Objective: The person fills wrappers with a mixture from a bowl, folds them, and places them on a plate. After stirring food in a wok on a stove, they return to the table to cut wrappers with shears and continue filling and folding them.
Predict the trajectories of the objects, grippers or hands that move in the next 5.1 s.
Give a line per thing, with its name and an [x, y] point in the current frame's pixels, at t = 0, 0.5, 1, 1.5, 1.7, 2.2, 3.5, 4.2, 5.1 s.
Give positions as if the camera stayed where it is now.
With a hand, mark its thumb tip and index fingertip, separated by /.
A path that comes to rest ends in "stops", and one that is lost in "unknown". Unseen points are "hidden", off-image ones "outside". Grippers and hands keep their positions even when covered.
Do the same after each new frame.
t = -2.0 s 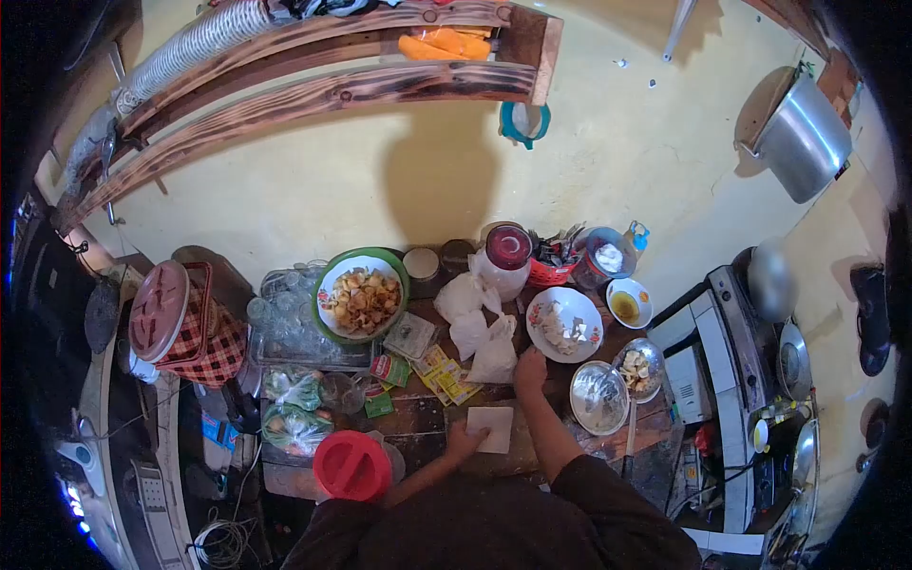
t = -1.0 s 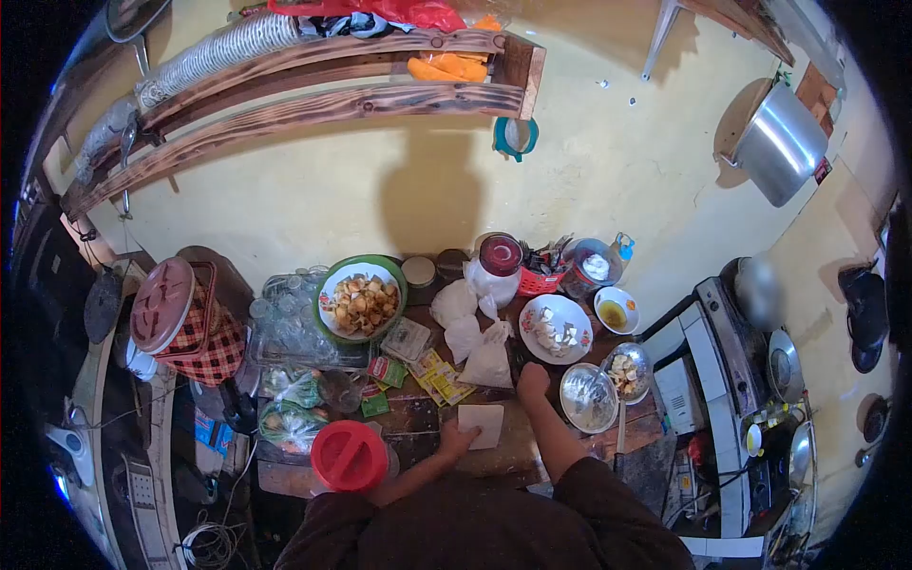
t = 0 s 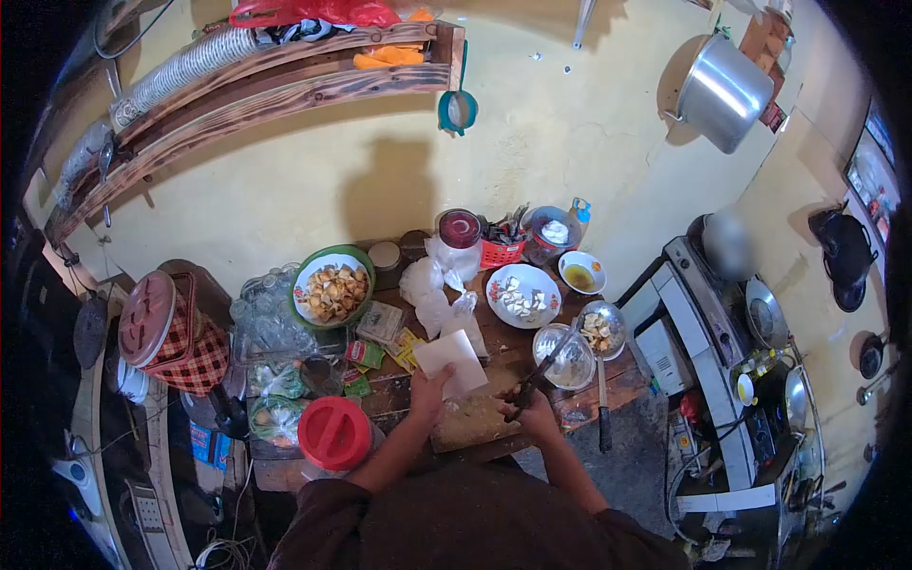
black-handled kitchen shears: [539, 375] [543, 362] [514, 426] [491, 417] [497, 428] [488, 446] stops
stack of pale wrappers: [450, 365] [473, 375] [450, 353] [462, 363] [472, 387] [467, 414] stops
left hand: [452, 367]/[445, 358] [472, 383]/[470, 370] [450, 362]/[442, 345] [463, 377]/[456, 358] [471, 396]/[462, 378] [468, 430]/[459, 416] [469, 429]/[461, 417] [467, 428]/[461, 418] [461, 421]/[462, 420]
right hand: [501, 404]/[510, 395] [502, 392]/[518, 388] [516, 457]/[515, 452] [497, 456]/[499, 452] [501, 449]/[505, 460] [492, 463]/[503, 479] [490, 459]/[499, 474] [490, 464]/[505, 479] [485, 461]/[496, 474]

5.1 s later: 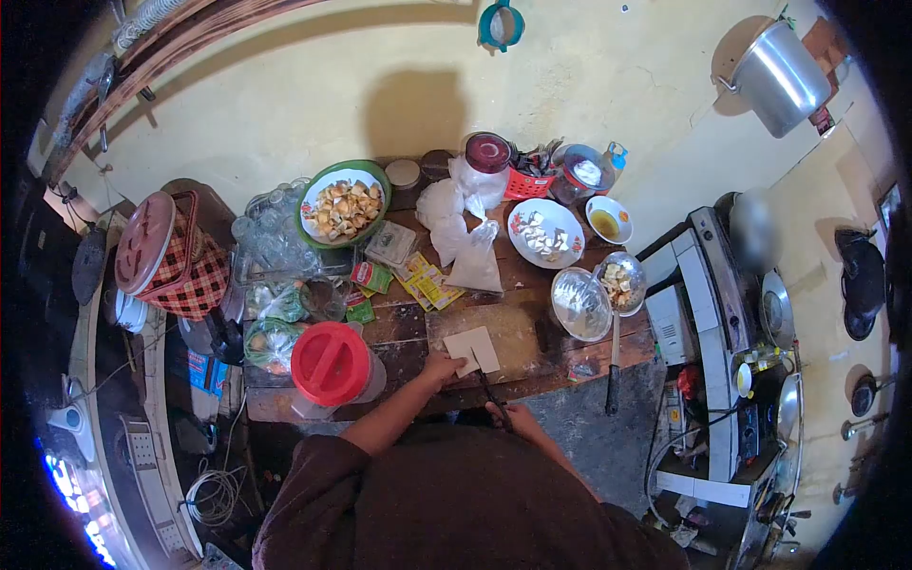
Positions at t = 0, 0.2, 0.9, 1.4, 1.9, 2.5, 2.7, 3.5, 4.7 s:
black-handled kitchen shears: [486, 388] [486, 387] [483, 385] [482, 384] [482, 384] [481, 378] [481, 377] [523, 352] [598, 306]
stack of pale wrappers: [470, 352] [471, 352] [470, 353] [461, 357] [460, 359] [460, 358] [460, 358] [460, 321] [505, 334]
left hand: [466, 359]/[467, 358] [466, 358]/[467, 359] [465, 357]/[462, 363] [464, 355]/[460, 356] [465, 358]/[461, 358] [463, 357]/[462, 360] [464, 356]/[464, 358] [458, 319]/[465, 316] [488, 336]/[488, 319]
right hand: [487, 406]/[496, 421] [487, 408]/[498, 423] [484, 402]/[494, 421] [482, 402]/[495, 420] [481, 401]/[494, 418] [479, 393]/[488, 408] [477, 391]/[490, 408] [513, 366]/[521, 368] [541, 329]/[560, 338]

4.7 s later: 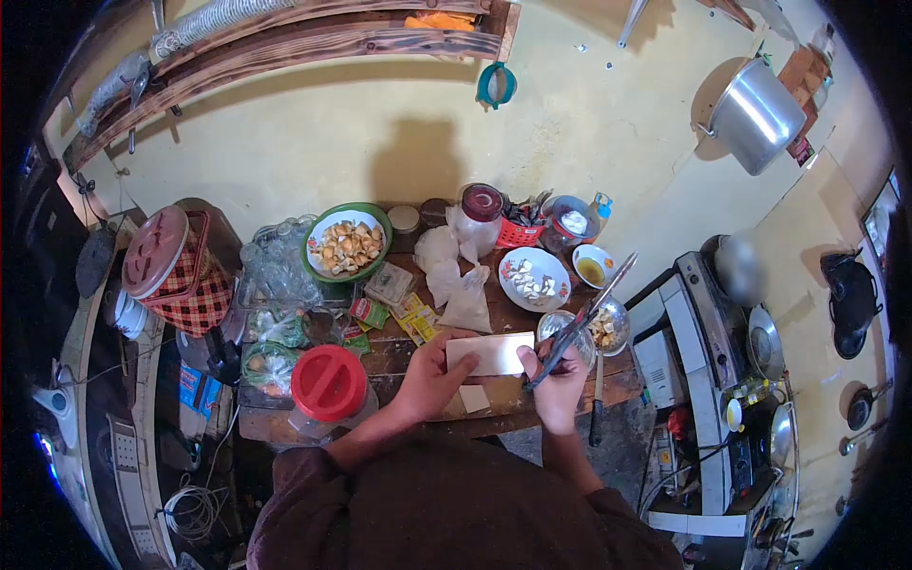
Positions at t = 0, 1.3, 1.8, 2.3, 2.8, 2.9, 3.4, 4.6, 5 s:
black-handled kitchen shears: [573, 331] [479, 372] [535, 337] [506, 342] [498, 408] [491, 419] [475, 411] stops
stack of pale wrappers: [490, 355] [430, 319] [474, 348] [474, 361] [461, 378] [463, 379] [452, 382] stops
left hand: [475, 355]/[476, 342] [422, 323]/[424, 310] [465, 351]/[470, 341] [463, 368]/[466, 361] [449, 386]/[449, 383] stops
right hand: [522, 351]/[539, 359] [480, 388]/[494, 374] [503, 358]/[510, 357] [497, 362]/[506, 360] [500, 419]/[506, 438] [499, 430]/[506, 449] [475, 420]/[482, 438] [468, 423]/[476, 443] [465, 422]/[471, 442]

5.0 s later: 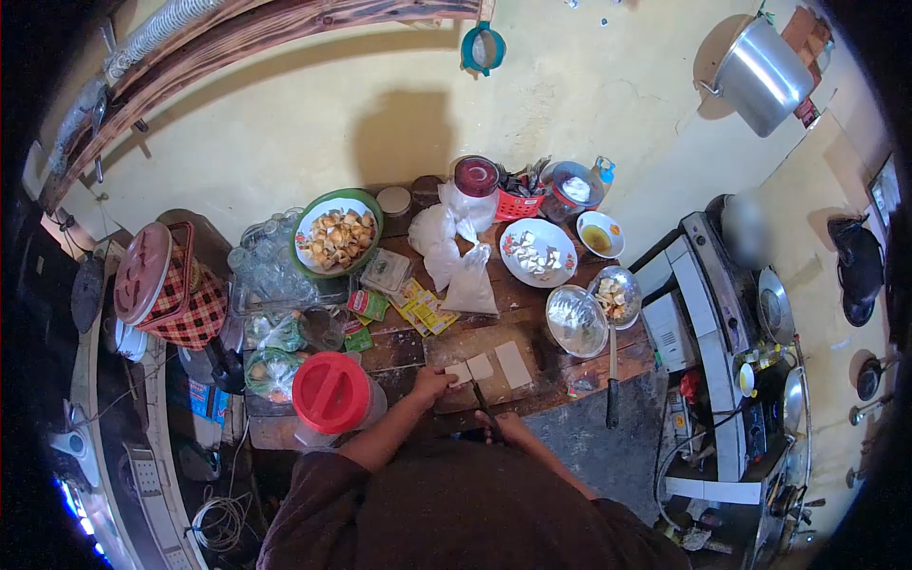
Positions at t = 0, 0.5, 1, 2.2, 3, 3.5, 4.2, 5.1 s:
black-handled kitchen shears: [483, 405] [492, 400] [539, 414] [536, 383] [546, 372] [557, 358] [535, 426] [521, 416]
stack of pale wrappers: [513, 365] [513, 365] [517, 366] [505, 369] [520, 387] [517, 371] [505, 374] [498, 379]
left hand: [456, 377]/[457, 373] [448, 373]/[446, 366] [512, 366]/[506, 341] [505, 369]/[505, 361] [507, 384]/[517, 372] [512, 367]/[514, 364] [501, 379]/[500, 374] [502, 386]/[499, 383]
right hand: [477, 413]/[485, 432] [493, 420]/[505, 437] [534, 420]/[533, 437] [517, 403]/[513, 406] [541, 388]/[548, 388] [534, 381]/[544, 380] [537, 439]/[537, 462] [516, 423]/[517, 442]

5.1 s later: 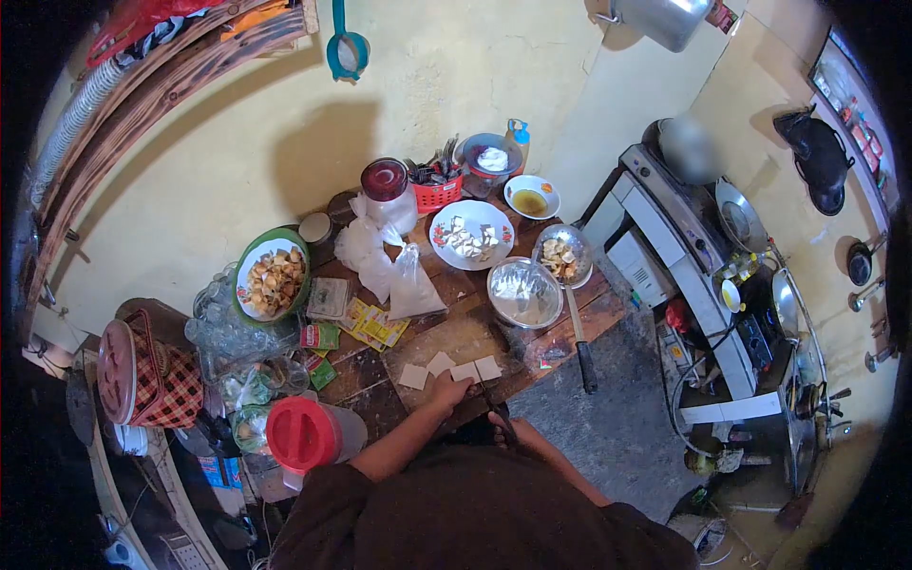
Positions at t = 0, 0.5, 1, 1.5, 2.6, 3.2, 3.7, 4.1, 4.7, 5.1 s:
black-handled kitchen shears: [494, 405] [493, 404] [491, 404] [490, 401] [436, 351] [355, 359] [372, 381] stops
stack of pale wrappers: [465, 373] [464, 374] [465, 375] [463, 374] [460, 335] stops
steel bowl of white mixture: [524, 292] [524, 292] [524, 292] [524, 292] [524, 292] [524, 292] [528, 295] [504, 315] stops
left hand: [470, 379]/[467, 376] [472, 379]/[468, 379] [470, 378]/[464, 380] [472, 378]/[464, 378] [461, 354]/[461, 362] [390, 375]/[362, 361] [420, 383]/[409, 371] [419, 383]/[409, 370] [423, 379]/[410, 373] [442, 330]/[440, 335]
right hand: [491, 414]/[499, 431] [490, 416]/[500, 433] [488, 416]/[498, 436] [483, 414]/[494, 430] [457, 374]/[460, 370] [493, 384]/[496, 377] [528, 325]/[531, 321] [521, 345]/[543, 323] [500, 285]/[499, 274] [522, 298]/[516, 292]

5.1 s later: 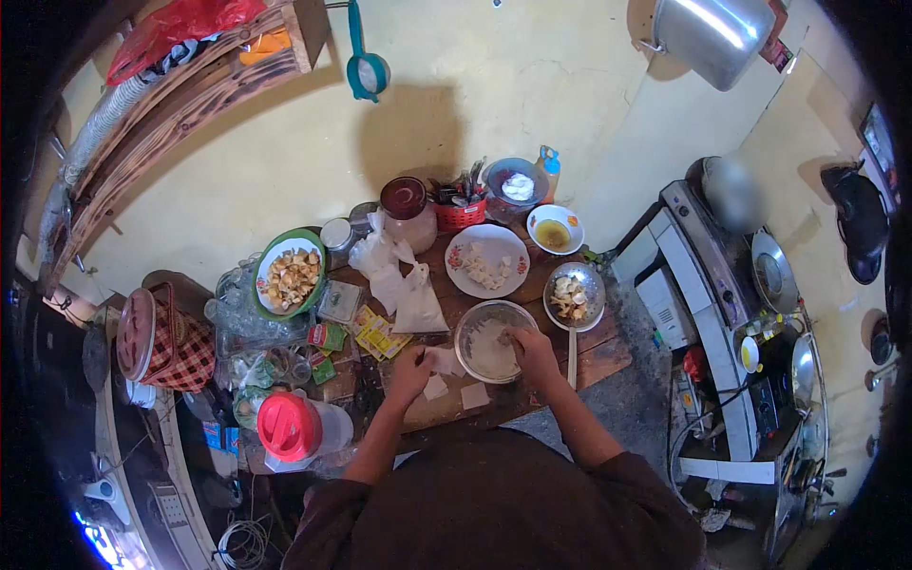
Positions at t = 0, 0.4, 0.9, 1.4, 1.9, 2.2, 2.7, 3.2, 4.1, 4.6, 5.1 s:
single small square wrapper: [440, 361] [461, 344] [450, 358] [469, 351] [478, 352] [482, 355] [478, 356] [477, 356] [489, 346] [514, 359] [518, 373]
metal spoon: [506, 338] [514, 344] [487, 366] [501, 358] [523, 365] [545, 359] [533, 358] [529, 354] [554, 348] [562, 369] [565, 379]
left hand: [433, 356]/[432, 359] [454, 338]/[461, 339] [447, 351]/[456, 348] [465, 347]/[472, 344] [471, 346]/[475, 340] [476, 349]/[483, 344] [473, 349]/[481, 346] [474, 349]/[482, 347] [477, 341]/[481, 337] [501, 358]/[516, 345] [503, 369]/[517, 360]
right hand: [514, 340]/[509, 333] [531, 349]/[526, 346] [529, 357]/[525, 355] [504, 375]/[502, 368] [510, 369]/[506, 367] [531, 359]/[525, 360] [527, 362]/[524, 365] [524, 364]/[523, 365] [584, 346]/[580, 345] [577, 353]/[575, 352] [578, 354]/[577, 353]

